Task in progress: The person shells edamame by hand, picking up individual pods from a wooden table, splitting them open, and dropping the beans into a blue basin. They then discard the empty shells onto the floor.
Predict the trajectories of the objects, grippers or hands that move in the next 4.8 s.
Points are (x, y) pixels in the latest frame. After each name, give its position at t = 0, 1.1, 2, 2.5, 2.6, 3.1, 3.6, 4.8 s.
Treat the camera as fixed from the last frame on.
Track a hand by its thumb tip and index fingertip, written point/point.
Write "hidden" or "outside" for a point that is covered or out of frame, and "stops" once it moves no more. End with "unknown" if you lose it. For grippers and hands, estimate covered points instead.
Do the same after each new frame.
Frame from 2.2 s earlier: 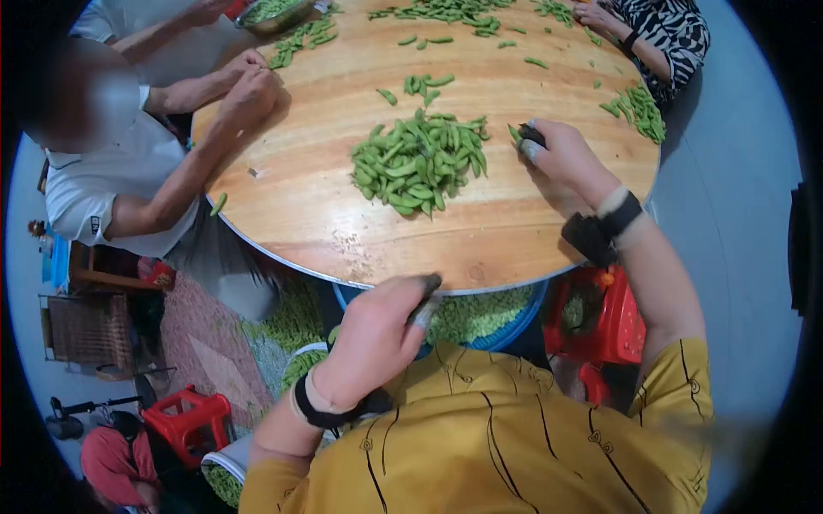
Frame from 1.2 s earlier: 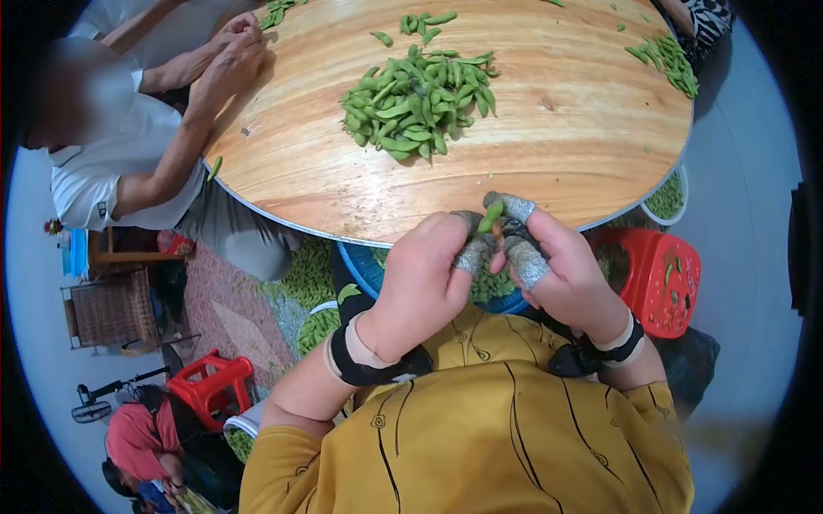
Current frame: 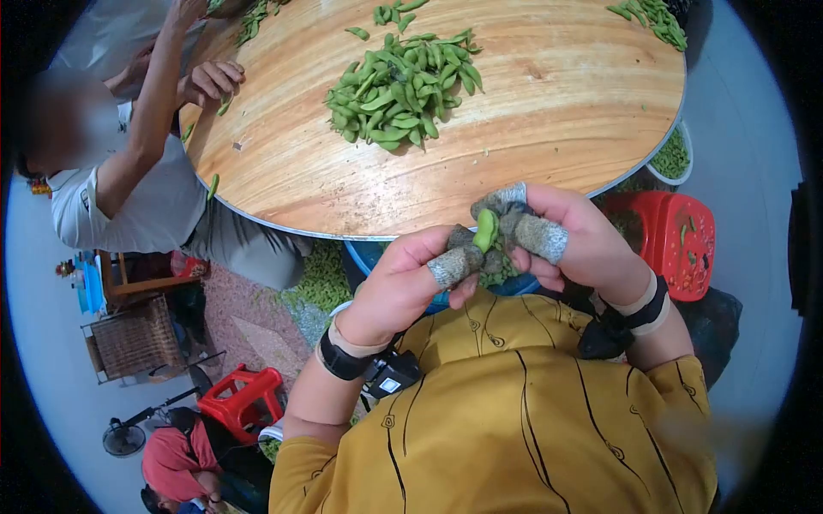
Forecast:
green edamame pod: (485, 230) (475, 244) (453, 260) (464, 260) (448, 253) hidden hidden hidden
small black knife: (517, 212) (502, 218) (487, 265) (507, 258) (494, 269) (477, 270) (495, 257) (503, 215)
left hand: (469, 254)/(482, 258) (455, 256)/(475, 264) (441, 288)/(449, 286) (443, 293)/(457, 281) (428, 280)/(440, 273) (444, 287)/(460, 274) (469, 279)/(478, 264) (439, 205)/(457, 190)
right hand: (509, 227)/(483, 218) (490, 252)/(475, 245) (483, 279)/(485, 257) (491, 272)/(498, 254) (490, 276)/(495, 261) (484, 283)/(484, 266) (505, 269)/(507, 253) (484, 242)/(473, 226)

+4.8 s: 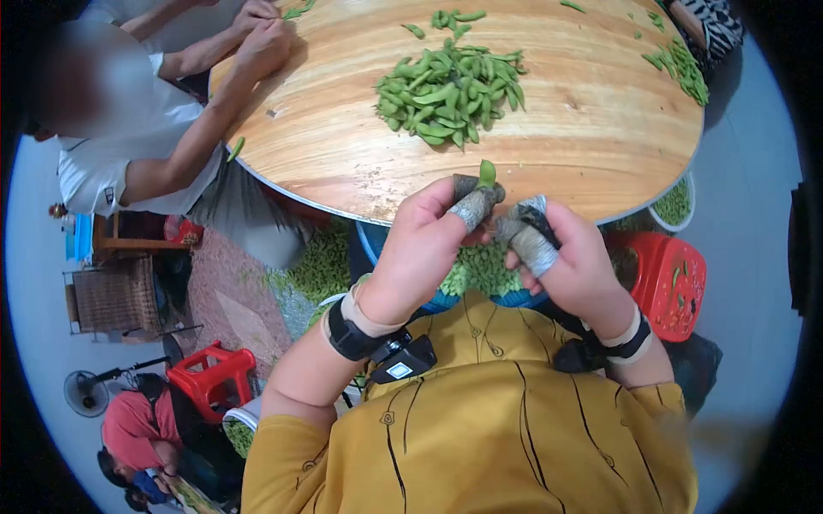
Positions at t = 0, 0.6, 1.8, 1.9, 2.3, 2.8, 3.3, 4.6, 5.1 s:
green edamame pod: (486, 176) (509, 212) (503, 260) (503, 267) (489, 290) (479, 267) (486, 278) (482, 280) (393, 278)
small black knife: (538, 222) (543, 222) (534, 258) (536, 262) (518, 268) (519, 264) (527, 264) (517, 270) (532, 240)
left hand: (483, 202)/(499, 193) (487, 241)/(505, 223) (491, 255)/(500, 277) (490, 265)/(498, 283) (470, 296)/(484, 304) (469, 276)/(479, 284) (470, 279)/(483, 278) (476, 293)/(474, 297) (393, 288)/(388, 285)
right hand: (518, 244)/(507, 229) (544, 244)/(515, 206) (531, 268)/(510, 261) (532, 271)/(513, 264) (508, 279)/(511, 262) (501, 279)/(496, 262) (507, 276)/(506, 272) (505, 287)/(505, 284) (516, 261)/(517, 251)

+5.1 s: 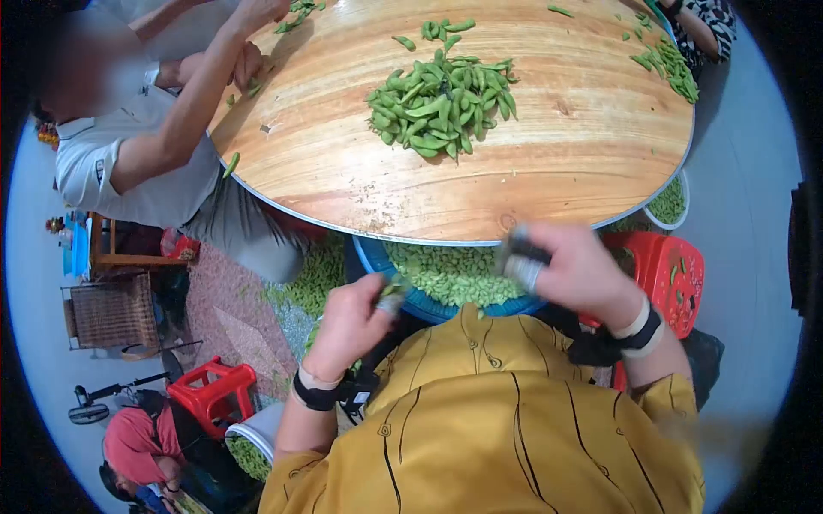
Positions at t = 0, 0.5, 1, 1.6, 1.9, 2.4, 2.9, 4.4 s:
green edamame pod: hidden (485, 127) (500, 188) (516, 216) (506, 227) (486, 236) (494, 309) hidden
small black knife: (527, 247) (513, 123) (561, 191) (537, 220) (525, 230) (509, 242) (521, 279) (533, 99)
left hand: (392, 300)/(386, 297) (411, 277)/(413, 252) (483, 205)/(496, 216) (484, 242)/(489, 242) (494, 252)/(493, 257) (471, 263)/(480, 263) (479, 318)/(483, 328) (364, 292)/(361, 265)
right hand: (512, 268)/(513, 259) (500, 141)/(510, 121) (538, 207)/(535, 177) (536, 234)/(510, 206) (529, 246)/(496, 225) (513, 255)/(483, 229) (505, 298)/(502, 285) (525, 115)/(531, 105)

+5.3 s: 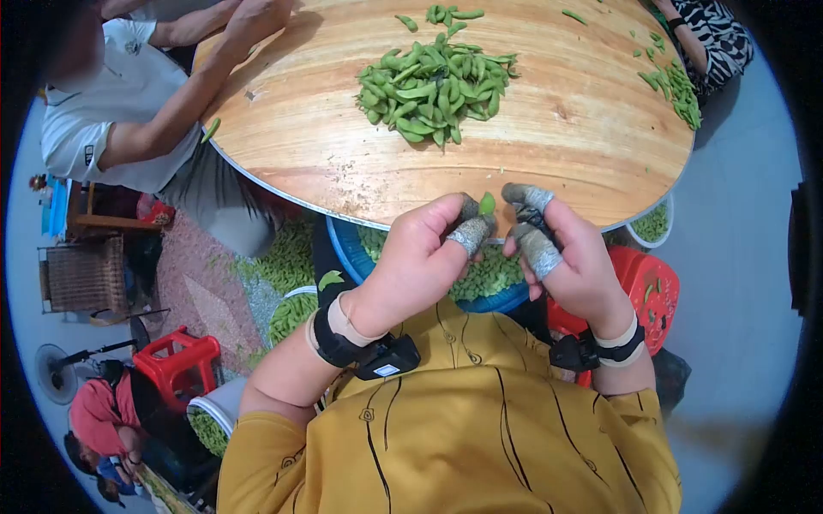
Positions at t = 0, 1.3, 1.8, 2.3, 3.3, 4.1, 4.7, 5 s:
green edamame pod: (486, 206) (353, 279) hidden hidden hidden hidden hidden hidden
green edamame pod: hidden hidden (518, 124) (515, 210) (498, 203) (483, 218) (461, 279) (450, 272)
small black knife: (532, 218) (517, 155) (544, 123) (556, 178) (533, 211) (510, 235) (496, 266) (481, 263)
left hand: (480, 227)/(490, 228) (352, 289)/(345, 273) (432, 254)/(445, 226) (481, 230)/(494, 204) (470, 232)/(485, 211) (476, 244)/(469, 239) (437, 296)/(449, 296) (435, 283)/(431, 282)
right hand: (528, 243)/(507, 207) (498, 172)/(511, 161) (532, 137)/(540, 137) (530, 190)/(527, 196) (534, 234)/(502, 199) (506, 255)/(481, 224) (481, 283)/(499, 264) (466, 277)/(481, 263)

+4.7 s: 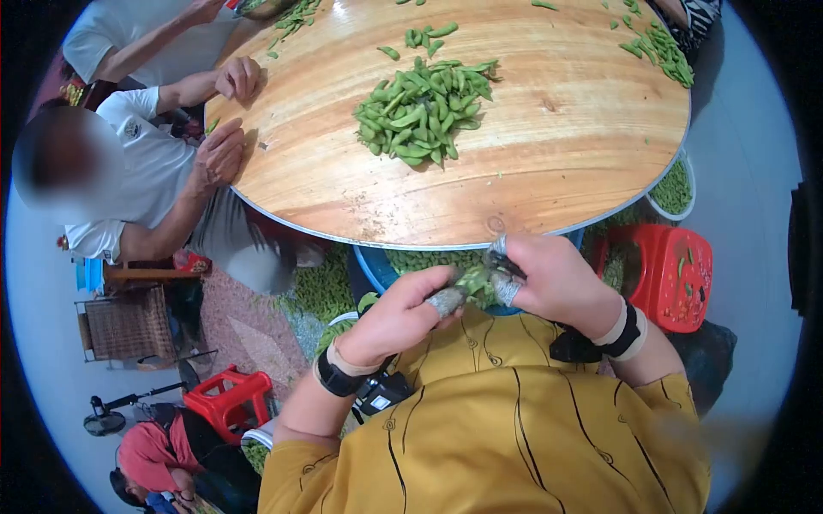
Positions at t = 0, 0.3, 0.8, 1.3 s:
green edamame pod: (475, 283) (464, 277) (421, 274) hidden
small black knife: (505, 265) (491, 264) (494, 269) (435, 115)
left hand: (454, 301)/(467, 299) (452, 289)/(449, 290) (413, 289)/(408, 287) (389, 276)/(387, 259)
right hand: (494, 283)/(508, 263) (479, 280)/(491, 264) (475, 280)/(480, 272) (431, 136)/(438, 119)

